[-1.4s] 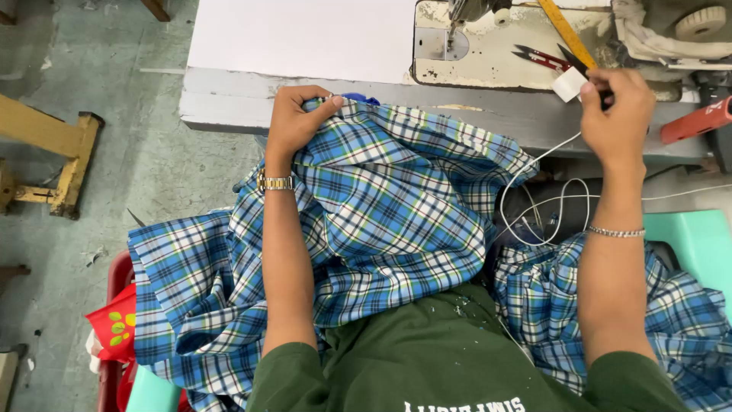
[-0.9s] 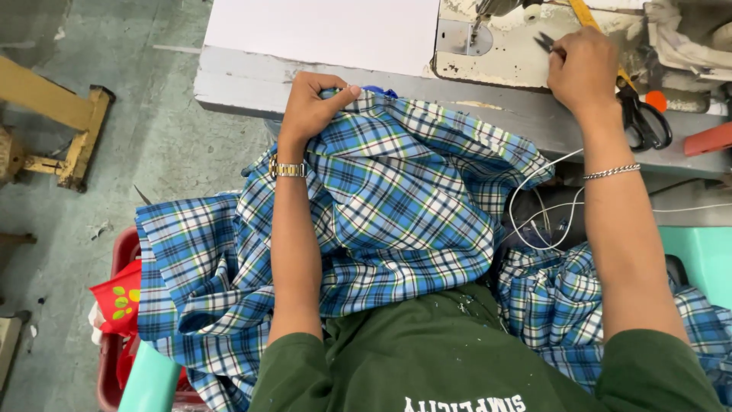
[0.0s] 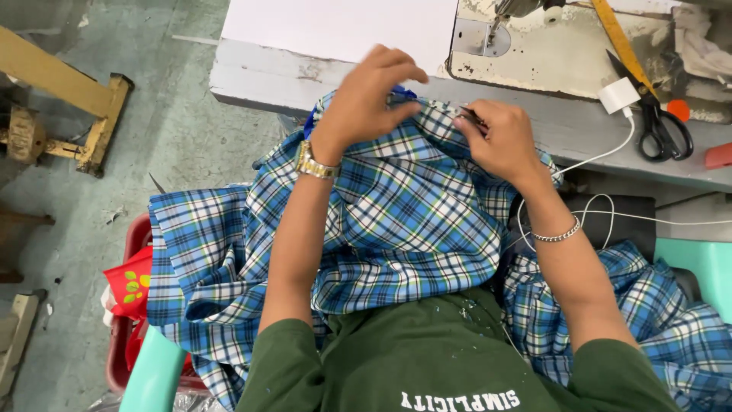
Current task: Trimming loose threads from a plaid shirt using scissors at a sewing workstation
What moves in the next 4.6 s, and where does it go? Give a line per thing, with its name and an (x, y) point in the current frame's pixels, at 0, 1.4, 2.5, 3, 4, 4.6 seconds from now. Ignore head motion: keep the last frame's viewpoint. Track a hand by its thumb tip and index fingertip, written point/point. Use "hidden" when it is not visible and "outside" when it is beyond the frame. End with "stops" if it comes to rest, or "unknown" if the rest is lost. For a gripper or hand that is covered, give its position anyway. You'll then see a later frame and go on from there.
blue plaid shirt: (383, 217) (395, 208) (384, 207) (387, 208) (386, 211) (381, 207)
red thread snips: (474, 119) (522, 105) (468, 118) (455, 96) (441, 91) (439, 90)
left hand: (424, 109)/(424, 85) (436, 89)/(435, 100) (432, 82)/(430, 96) (436, 98)/(441, 96) (429, 96)/(425, 100) (426, 94)/(416, 99)
right hand: (455, 119)/(474, 132) (490, 100)/(497, 115) (450, 122)/(460, 110) (436, 100)/(449, 91) (424, 95)/(440, 89) (422, 91)/(437, 87)

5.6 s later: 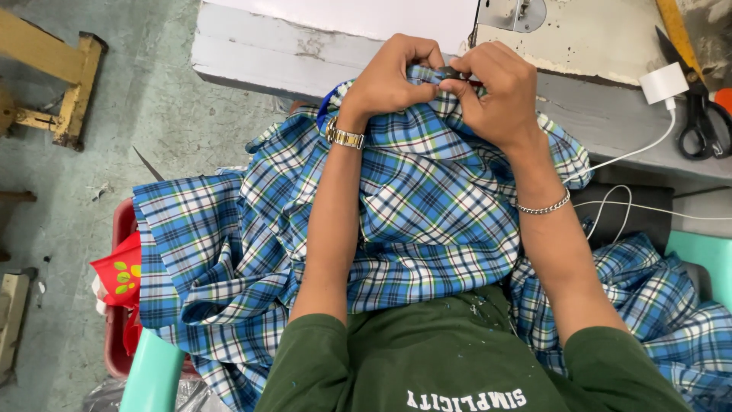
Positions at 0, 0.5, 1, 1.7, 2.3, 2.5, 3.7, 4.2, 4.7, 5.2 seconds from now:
red thread snips: (460, 77) (459, 79) (505, 97) (544, 83) (494, 107) (493, 110) (513, 107) (501, 106) stops
left hand: (441, 84)/(428, 84) (441, 88)/(437, 86) (452, 107)/(438, 100) (465, 84)/(467, 85) (468, 89)/(472, 82) (463, 90)/(474, 83) (475, 96)/(444, 93) stops
right hand: (437, 77)/(458, 74) (442, 72)/(457, 80) (489, 88)/(489, 101) (508, 98)/(526, 69) (490, 95)/(474, 89) (493, 95)/(468, 88) (491, 106)/(505, 97) (478, 102)/(489, 101) stops

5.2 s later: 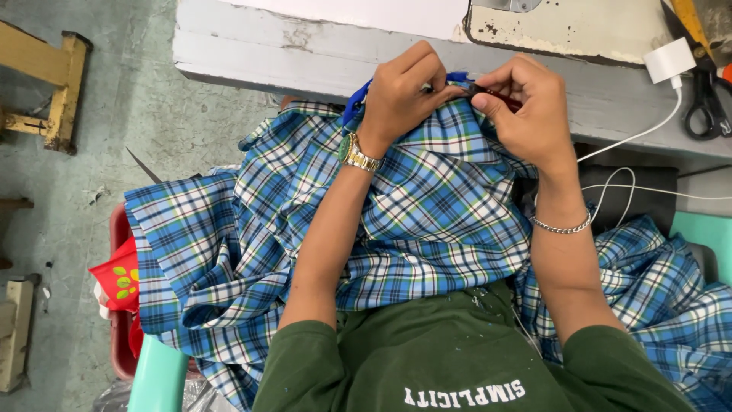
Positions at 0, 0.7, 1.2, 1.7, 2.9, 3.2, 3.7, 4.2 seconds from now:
red thread snips: (492, 96) (492, 96) (489, 93) (483, 89) (492, 83) (501, 86) (508, 81) (488, 82)
left hand: (468, 87)/(433, 87) (467, 87)/(432, 87) (463, 82)/(431, 87) (464, 84)/(432, 85) (453, 75)/(462, 61) (461, 90)/(449, 89) (451, 76)/(450, 82) (449, 77)/(456, 81)
right hand: (468, 93)/(480, 89) (467, 91)/(477, 92) (460, 90)/(473, 88) (459, 85)/(472, 90) (473, 82)/(476, 78) (480, 83)/(482, 84) (483, 81)/(496, 60) (464, 84)/(477, 69)

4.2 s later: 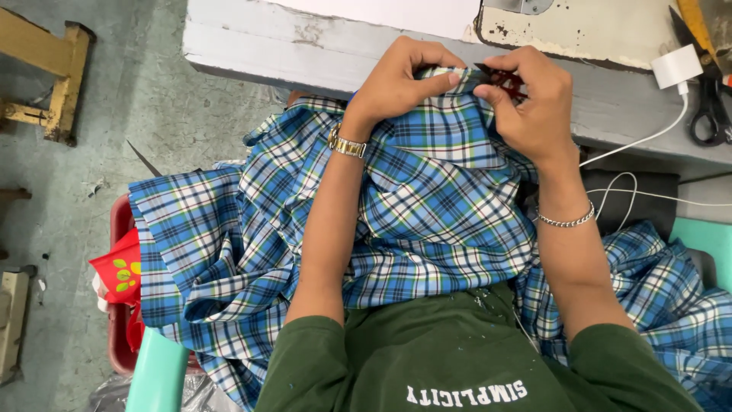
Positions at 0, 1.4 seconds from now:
red thread snips: (501, 80) (469, 78)
left hand: (463, 75)/(469, 79) (461, 84)/(452, 88)
right hand: (476, 82)/(490, 67) (460, 80)/(472, 73)

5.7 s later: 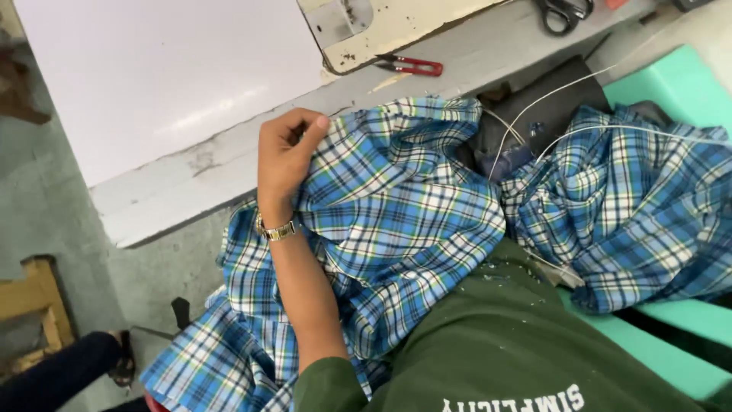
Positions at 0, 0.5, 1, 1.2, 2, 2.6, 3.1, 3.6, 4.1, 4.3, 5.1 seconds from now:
blue plaid shirt: (366, 229) (390, 223) (411, 198) (409, 198) (404, 199) (395, 199) (396, 199) (411, 198) (398, 205) (398, 215) (368, 276)
white charger with cable: hidden hidden (563, 302) (546, 298) (551, 295) (551, 296) (544, 299) (550, 296) (556, 293) hidden hidden
left hand: (328, 120)/(331, 127) (336, 121)/(337, 132) (341, 132)/(334, 148) (335, 129)/(326, 147) (324, 134)/(317, 146) (312, 138)/(304, 147) (312, 138)/(304, 145) (329, 135)/(320, 149) (320, 137)/(313, 148) (321, 135)/(317, 147) (325, 144)/(331, 153)

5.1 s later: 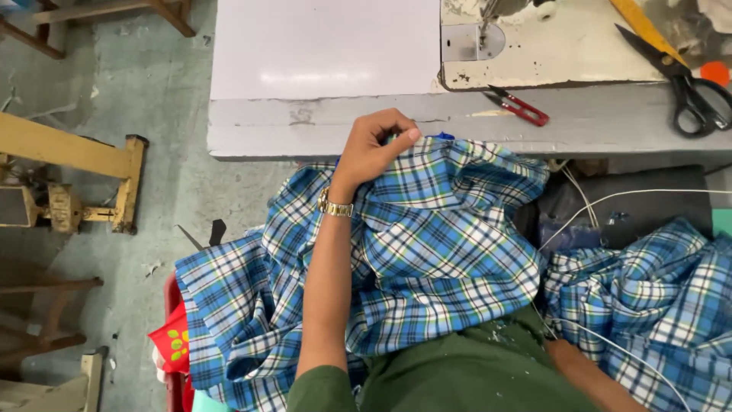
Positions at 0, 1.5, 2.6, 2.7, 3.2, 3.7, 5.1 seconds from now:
blue plaid shirt: (400, 257) (462, 231) (450, 266) (447, 276) (436, 299) (435, 265) (443, 277)
red thread snips: (518, 106) (518, 106) (513, 101) (510, 90) (640, 66) (493, 76) (583, 79)
left hand: (417, 129)/(418, 141) (455, 116)/(470, 126) (435, 185)/(438, 194) (421, 186)/(428, 192) (400, 202)/(377, 194) (454, 150)/(454, 124) (498, 164)/(492, 148)
right hand: (542, 346)/(541, 365) (601, 99)/(600, 117) (506, 113)/(524, 105) (521, 102)/(535, 110) (659, 101)/(649, 94) (510, 83)/(507, 91) (596, 94)/(584, 88)

